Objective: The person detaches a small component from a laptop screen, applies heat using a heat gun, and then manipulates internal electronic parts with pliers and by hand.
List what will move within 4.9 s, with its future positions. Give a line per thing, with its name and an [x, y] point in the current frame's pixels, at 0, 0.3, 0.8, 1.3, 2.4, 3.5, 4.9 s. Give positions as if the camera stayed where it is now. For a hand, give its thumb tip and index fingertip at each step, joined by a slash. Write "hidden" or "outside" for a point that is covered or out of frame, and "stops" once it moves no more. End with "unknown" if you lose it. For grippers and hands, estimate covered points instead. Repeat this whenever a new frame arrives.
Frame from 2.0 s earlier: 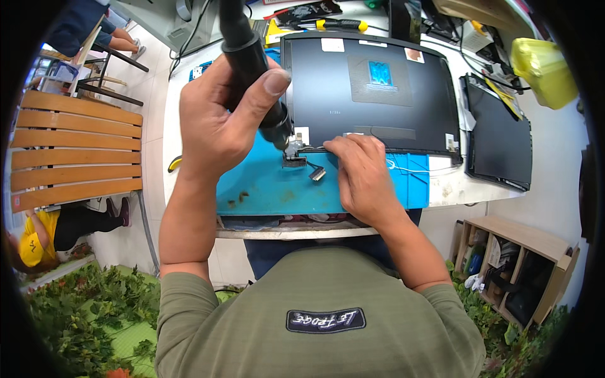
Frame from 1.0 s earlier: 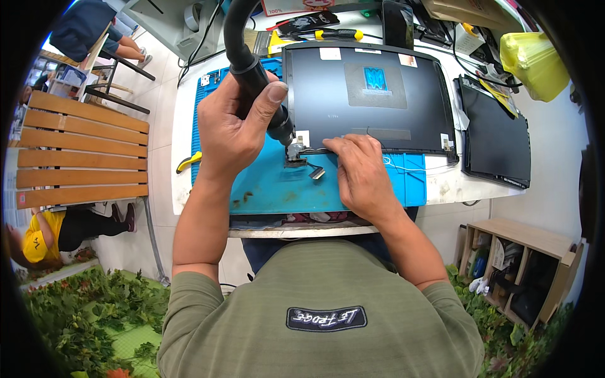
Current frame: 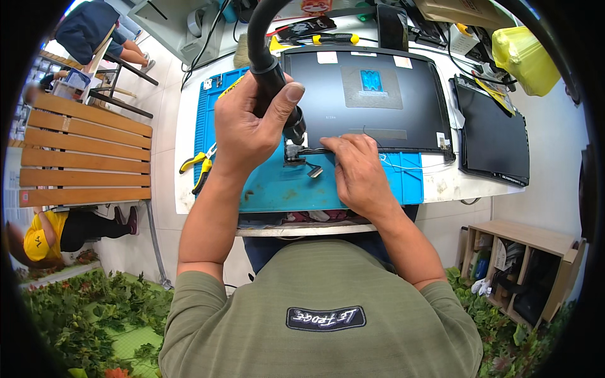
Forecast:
black heat gun with hose: [277, 96] [278, 93] [285, 95] [280, 98] [270, 101] [267, 106] [287, 95]
left hand: [298, 90]/[289, 83] [300, 88]/[289, 83] [306, 92]/[293, 88] [302, 95]/[289, 91] [293, 93]/[281, 90] [290, 96]/[277, 95] [311, 86]/[294, 87]

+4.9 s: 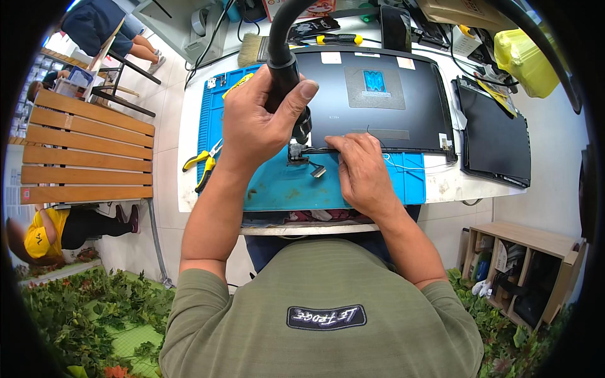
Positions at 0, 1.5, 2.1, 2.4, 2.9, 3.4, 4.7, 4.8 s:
black heat gun with hose: [291, 94] [281, 104] [282, 103] [283, 98] [282, 94] [284, 101] [274, 103] [275, 104]
left hand: [315, 87]/[298, 87] [304, 98]/[290, 96] [307, 94]/[290, 94] [309, 89]/[292, 90] [306, 88]/[293, 85] [306, 92]/[294, 93] [293, 94]/[281, 92] [295, 95]/[282, 94]

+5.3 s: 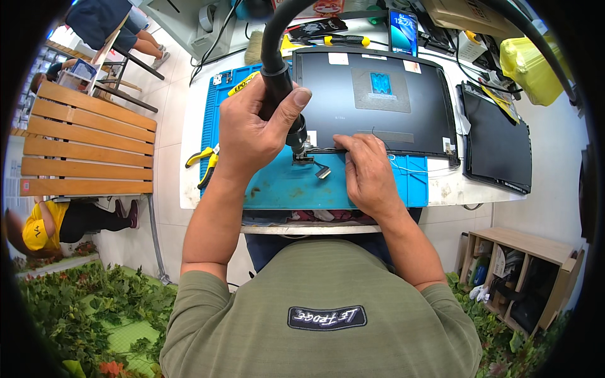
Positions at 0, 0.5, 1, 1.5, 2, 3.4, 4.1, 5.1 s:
black heat gun with hose: [285, 102] [295, 95] [285, 102] [288, 104] [292, 104] [297, 97] [286, 103] hidden
left hand: [309, 93]/[294, 94] [321, 86]/[303, 87] [311, 94]/[293, 96] [314, 97]/[297, 97] [315, 97]/[298, 98] [321, 88]/[304, 88] [308, 96]/[293, 93] unknown

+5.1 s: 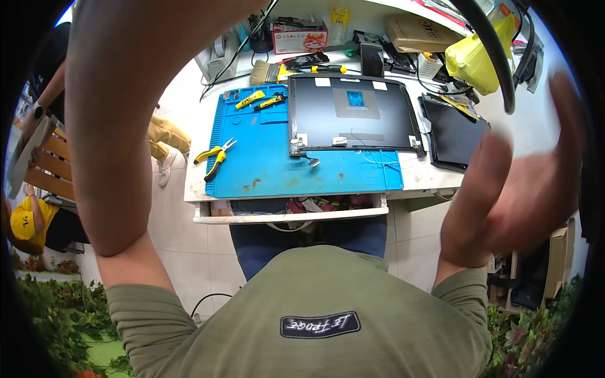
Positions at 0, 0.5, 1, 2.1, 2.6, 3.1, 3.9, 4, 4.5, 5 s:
left hand: outside outside [184, 143]/[178, 127] [160, 200]/[153, 187] [183, 160]/[179, 159] [209, 151]/[207, 151] [222, 176]/[217, 162] [224, 186]/[222, 172] [229, 193]/[236, 180] [241, 170]/[254, 165]

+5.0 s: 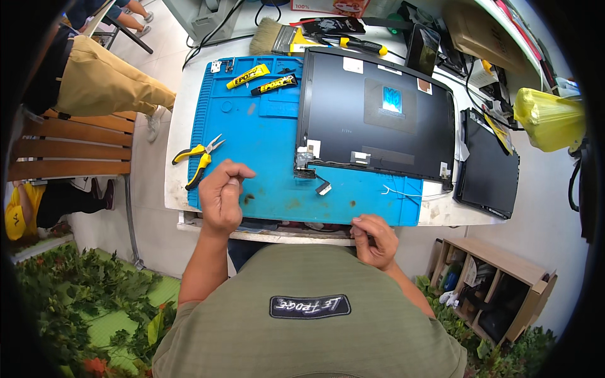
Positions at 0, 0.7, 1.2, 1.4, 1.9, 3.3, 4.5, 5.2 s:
left hand: [231, 180]/[248, 174] [250, 170]/[258, 158] [249, 166]/[258, 156] [242, 170]/[254, 161] [247, 164]/[251, 152] [253, 163]/[257, 152] [269, 161]/[295, 149] [271, 161]/[296, 147]

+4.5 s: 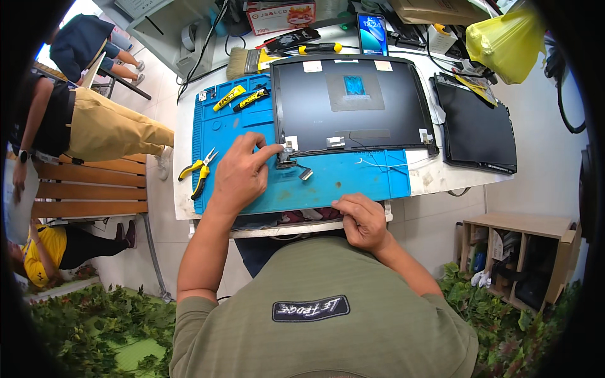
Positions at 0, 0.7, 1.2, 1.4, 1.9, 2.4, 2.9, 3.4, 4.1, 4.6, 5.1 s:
right hand: [349, 212]/[337, 204] [348, 213]/[336, 205] [348, 212]/[336, 204] [348, 212]/[336, 204] [348, 212]/[337, 204] [348, 212]/[336, 204] [349, 212]/[337, 204] [350, 211]/[336, 203] [369, 243]/[373, 242] [355, 243]/[362, 246] [351, 246]/[357, 247]

